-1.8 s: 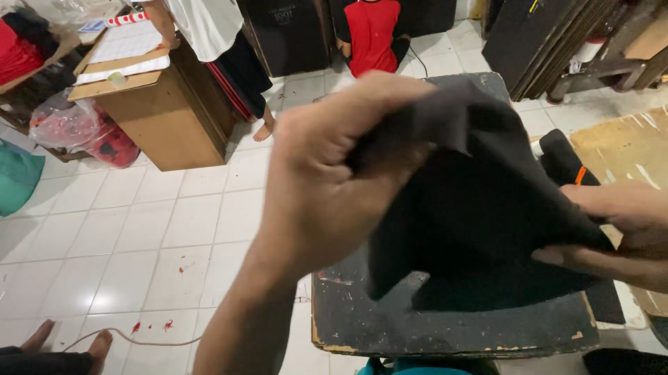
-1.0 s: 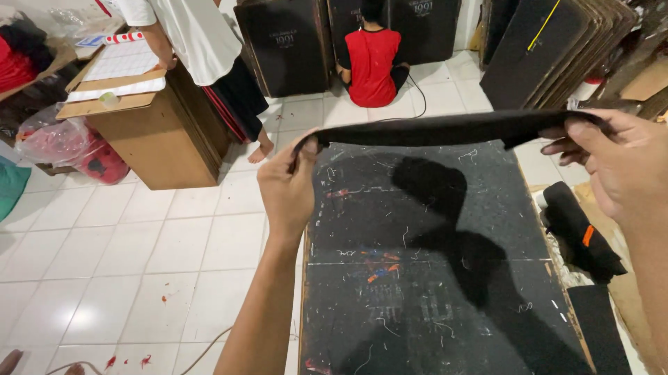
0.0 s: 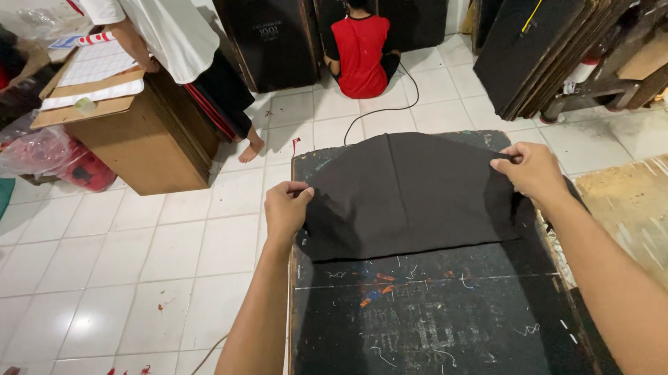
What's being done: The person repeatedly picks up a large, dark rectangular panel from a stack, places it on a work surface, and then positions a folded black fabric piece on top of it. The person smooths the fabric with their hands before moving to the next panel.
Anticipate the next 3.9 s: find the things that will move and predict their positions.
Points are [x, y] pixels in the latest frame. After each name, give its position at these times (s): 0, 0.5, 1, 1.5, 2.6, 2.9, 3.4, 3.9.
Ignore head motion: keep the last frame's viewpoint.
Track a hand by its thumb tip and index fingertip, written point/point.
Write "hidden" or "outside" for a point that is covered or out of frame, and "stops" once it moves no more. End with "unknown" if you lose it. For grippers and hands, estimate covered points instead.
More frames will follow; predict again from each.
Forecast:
black curved fabric piece: [407, 198] [409, 197] [407, 199] [411, 204] [408, 215] stops
left hand: [311, 190]/[305, 189] [298, 187]/[294, 188] [328, 251]/[318, 225] [325, 263]/[326, 263] [326, 276]/[326, 278] [327, 277]/[328, 277] [359, 243]/[358, 229] [404, 321]/[414, 281]
right hand: [494, 161]/[500, 160] [509, 164]/[519, 162] [510, 237]/[510, 231] [521, 251]/[521, 251] [521, 270]/[523, 271] [525, 270]/[526, 270] [485, 227]/[484, 224] [429, 299]/[402, 258]

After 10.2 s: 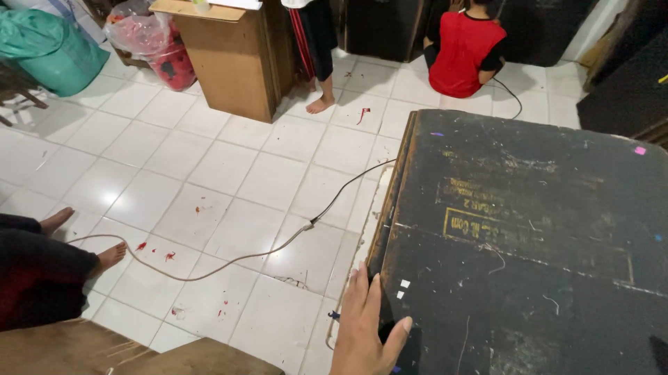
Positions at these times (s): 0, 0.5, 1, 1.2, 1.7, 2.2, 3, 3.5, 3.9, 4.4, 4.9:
dark panel with gold lettering: [532, 266] [528, 262] [530, 271] [524, 271] [525, 275] [530, 281] [522, 275] [511, 268] stops
left hand: [408, 314]/[377, 272] [406, 311]/[375, 271] [401, 306]/[368, 267] [401, 307]/[366, 269] [408, 313]/[381, 272] outside/[465, 351] [534, 312]/[517, 265] [531, 307]/[516, 261] [531, 304]/[523, 267] [551, 323]/[520, 280] [552, 326]/[518, 282]

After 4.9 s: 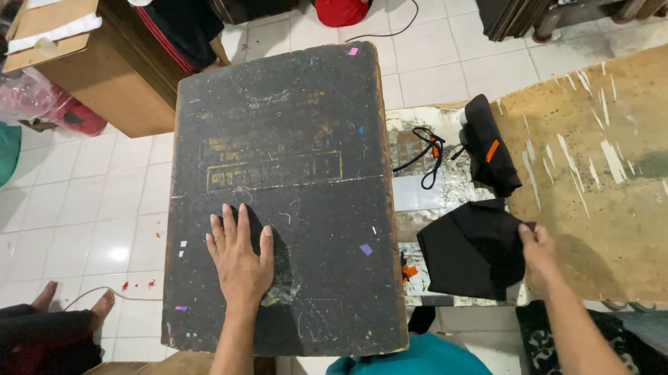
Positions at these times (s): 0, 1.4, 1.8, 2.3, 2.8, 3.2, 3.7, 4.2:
black curved fabric piece: [475, 250] [245, 237] [209, 128] [215, 86] [252, 105] [257, 107] [246, 107] [248, 107]
left hand: [267, 230]/[242, 206] outside [67, 85]/[71, 113] [129, 119]/[152, 122] [170, 104]/[167, 98] [175, 104]/[158, 115] [153, 118]/[156, 118] [177, 161]/[179, 155]
right hand: [520, 227]/[520, 235] [423, 220]/[439, 220] [353, 51]/[365, 64] [323, 87]/[324, 87] [336, 70]/[355, 53] [348, 76]/[359, 76] [351, 111]/[367, 121] [344, 138]/[356, 141]

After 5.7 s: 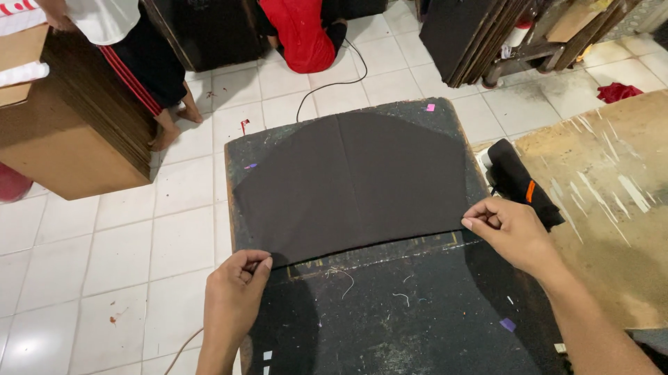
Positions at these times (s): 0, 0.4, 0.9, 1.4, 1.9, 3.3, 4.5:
black curved fabric piece: [353, 187] [352, 194] [362, 195] stops
left hand: [267, 262]/[272, 265] [267, 272]/[273, 275] [268, 274]/[271, 275] [268, 276]/[271, 274] [335, 215]/[342, 185] [271, 243]/[238, 210] [313, 281]/[266, 249]
right hand: [468, 222]/[469, 225] [470, 233]/[471, 236] [474, 238]/[476, 237] [477, 234]/[479, 232] [367, 185]/[352, 163] [360, 252]/[339, 211] [417, 211]/[431, 166]

